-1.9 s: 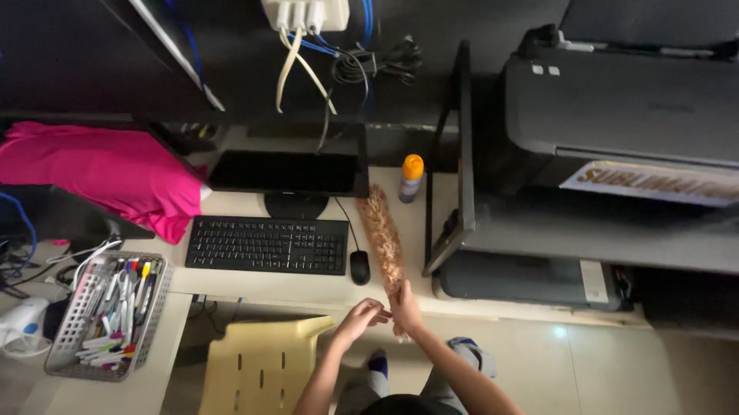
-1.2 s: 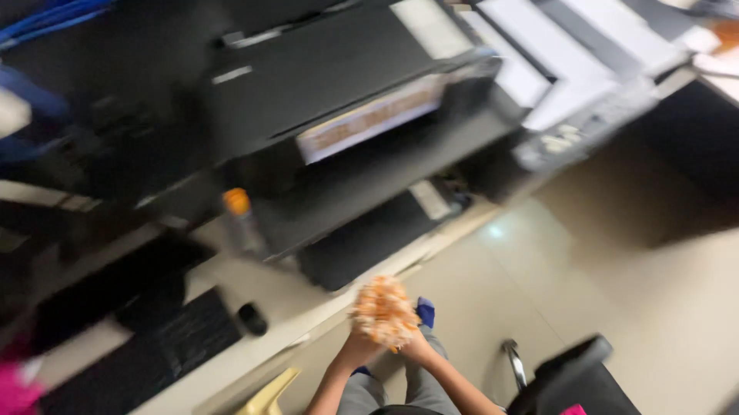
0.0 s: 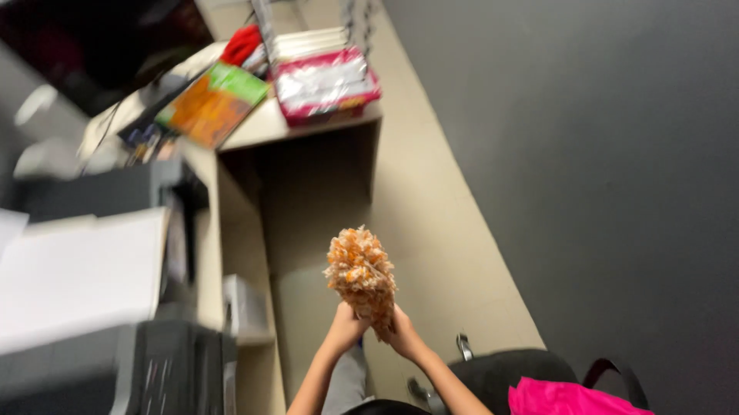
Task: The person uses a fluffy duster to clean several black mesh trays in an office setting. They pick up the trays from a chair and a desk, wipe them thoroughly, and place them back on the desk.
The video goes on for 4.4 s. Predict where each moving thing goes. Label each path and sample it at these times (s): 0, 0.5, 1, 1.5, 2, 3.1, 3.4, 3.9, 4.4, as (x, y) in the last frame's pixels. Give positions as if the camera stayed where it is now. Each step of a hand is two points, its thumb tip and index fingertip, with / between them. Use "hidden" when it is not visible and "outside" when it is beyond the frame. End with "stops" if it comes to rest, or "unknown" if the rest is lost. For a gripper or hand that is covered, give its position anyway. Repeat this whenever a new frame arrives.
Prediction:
orange and white fluffy duster: (364, 280) (417, 173) (447, 97) (426, 33) outside (264, 3) (240, 9) (223, 39) (224, 61)
black mesh tray: hidden hidden (206, 61) (206, 61) (206, 61) (206, 61) (206, 61) (206, 61) (199, 82)
left hand: (371, 314)/(374, 302) (421, 194)/(422, 190) (460, 111)/(460, 109) (445, 40)/(440, 40) outside (271, 12)/(270, 17) (250, 25)/(252, 30) (234, 58)/(231, 64) (234, 77)/(234, 79)
right hand: (378, 322)/(376, 309) (419, 217)/(424, 203) (463, 131)/(461, 121) (458, 65)/(454, 58) (427, 6)/(421, 2) outside outside (237, 24)/(241, 26) (236, 42)/(239, 44)

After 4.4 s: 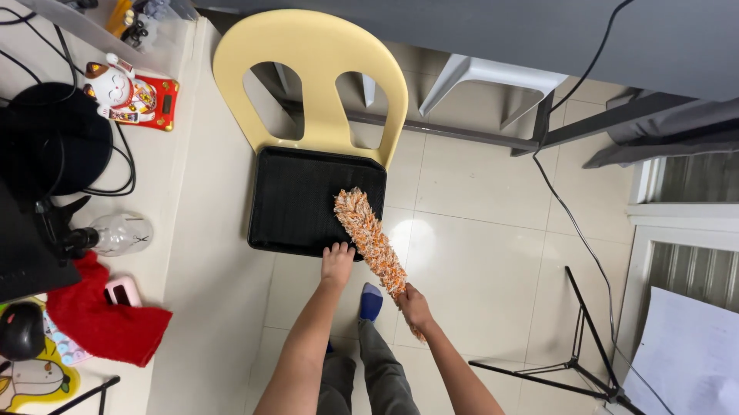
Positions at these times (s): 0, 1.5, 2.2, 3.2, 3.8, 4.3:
orange and white fluffy duster: (376, 254) (303, 275) (317, 341) (317, 374) (458, 347) (421, 332)
black mesh tray: (316, 202) (284, 372) outside (277, 411) outside (300, 410)
left hand: (347, 257)/(350, 254) (197, 321)/(218, 298) (205, 378)/(235, 345) (181, 405)/(195, 350) outside outside/(309, 402)
right hand: (401, 293)/(403, 294) (332, 359)/(337, 344) outside outside (423, 389)/(421, 379) (396, 381)/(393, 366)

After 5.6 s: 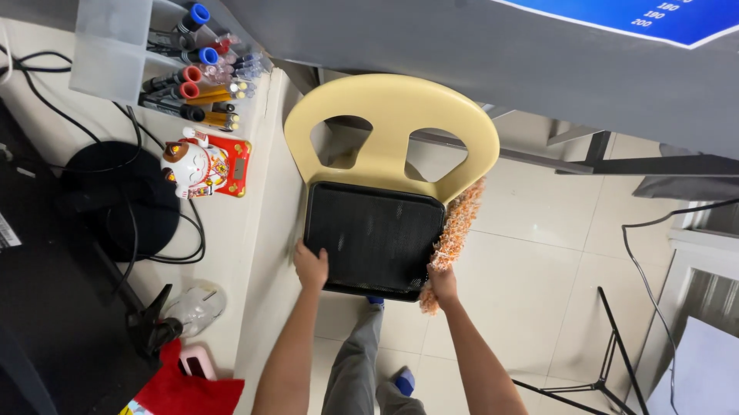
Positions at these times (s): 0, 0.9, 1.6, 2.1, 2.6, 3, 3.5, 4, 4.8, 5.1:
orange and white fluffy duster: (453, 240) (468, 286) outside outside outside outside outside outside outside outside
black mesh tray: (372, 240) (379, 289) (391, 412) outside outside outside outside outside outside outside
stack of black mesh trays: (372, 243) (379, 295) outside outside outside outside outside outside outside outside
left hand: (323, 249)/(298, 235) (328, 316)/(325, 330) outside outside outside outside outside outside outside outside
right hand: (428, 265)/(435, 260) (439, 293)/(441, 296) (459, 400)/(460, 385) outside outside outside outside outside outside outside

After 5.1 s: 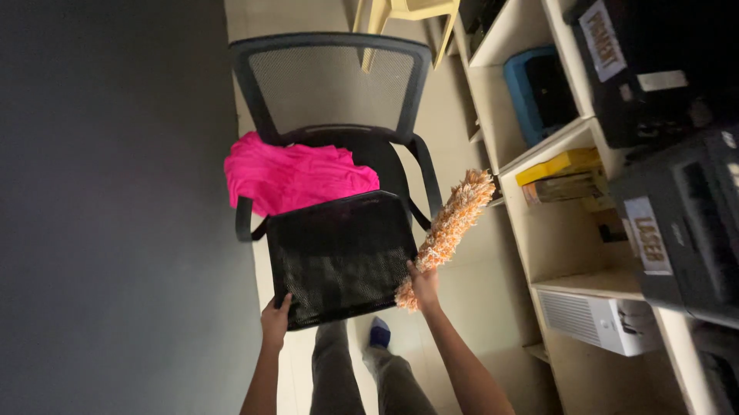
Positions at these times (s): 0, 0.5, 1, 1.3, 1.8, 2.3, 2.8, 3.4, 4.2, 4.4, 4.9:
orange and white fluffy duster: (448, 234) (435, 179) (407, 176) (383, 178) (377, 170) (377, 170) hidden hidden hidden hidden hidden
black mesh tray: (343, 258) (345, 199) (350, 197) (348, 191) (356, 177) (356, 177) hidden hidden hidden hidden hidden
stack of black mesh trays: (343, 262) (345, 202) (349, 200) (347, 194) (354, 181) (354, 181) hidden hidden hidden hidden hidden
left hand: (292, 293)/(286, 293) (295, 219)/(292, 219) (312, 216)/(300, 211) (311, 216)/(299, 206) (350, 244)/(353, 229) (495, 397)/(503, 392) outside outside outside outside outside
right hand: (408, 263)/(412, 265) (396, 212)/(404, 209) (374, 211)/(381, 208) (361, 208)/(354, 212) (375, 252)/(381, 244) outside outside outside outside outside outside

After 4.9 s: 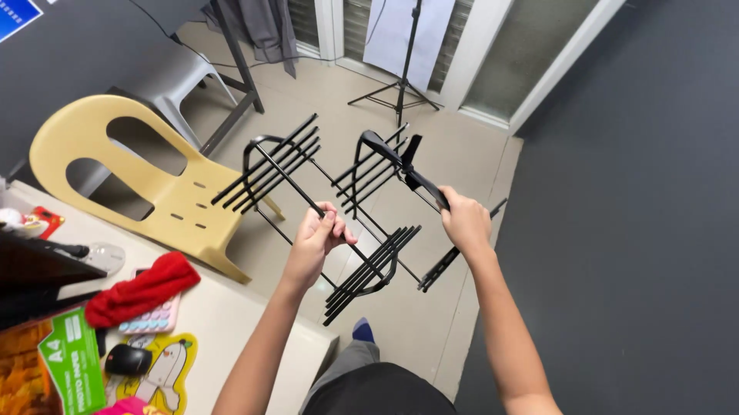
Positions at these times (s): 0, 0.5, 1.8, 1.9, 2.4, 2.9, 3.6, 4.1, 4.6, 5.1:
black wire rack with ribbon: (413, 202) (383, 150) (210, 48) (187, 54) (102, 95) (99, 143) (113, 152) (100, 153) stops
plain black wire rack: (314, 219) (270, 165) (174, 192) (179, 193) (178, 182) (178, 192) stops
left hand: (330, 212)/(336, 212) (280, 151)/(284, 153) (160, 179)/(170, 175) (161, 186)/(171, 184) (159, 200)/(166, 178) (161, 205)/(165, 185) (167, 185)/(170, 182) (169, 177)/(166, 185) (249, 189)/(243, 199) (361, 250)/(357, 266)
right hand: (440, 203)/(439, 191) (404, 142)/(404, 134) outside outside (76, 25)/(67, 27) (42, 72)/(34, 73) (61, 94)/(24, 83) (133, 115)/(101, 121) (242, 177)/(220, 195) (345, 239)/(341, 267)

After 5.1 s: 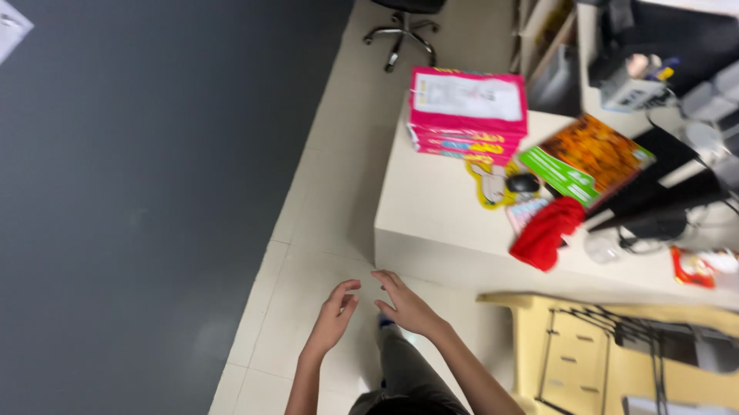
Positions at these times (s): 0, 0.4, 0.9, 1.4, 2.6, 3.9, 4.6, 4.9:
left hand: (357, 298)/(358, 282) (309, 204)/(312, 194) (272, 125)/(277, 122) (311, 26)/(317, 27) outside (376, 3)/(371, 1) outside outside
right hand: (376, 305)/(372, 272) (324, 208)/(323, 184) (281, 112)/(276, 96) (318, 30)/(322, 16) outside (435, 1)/(443, 10) outside outside

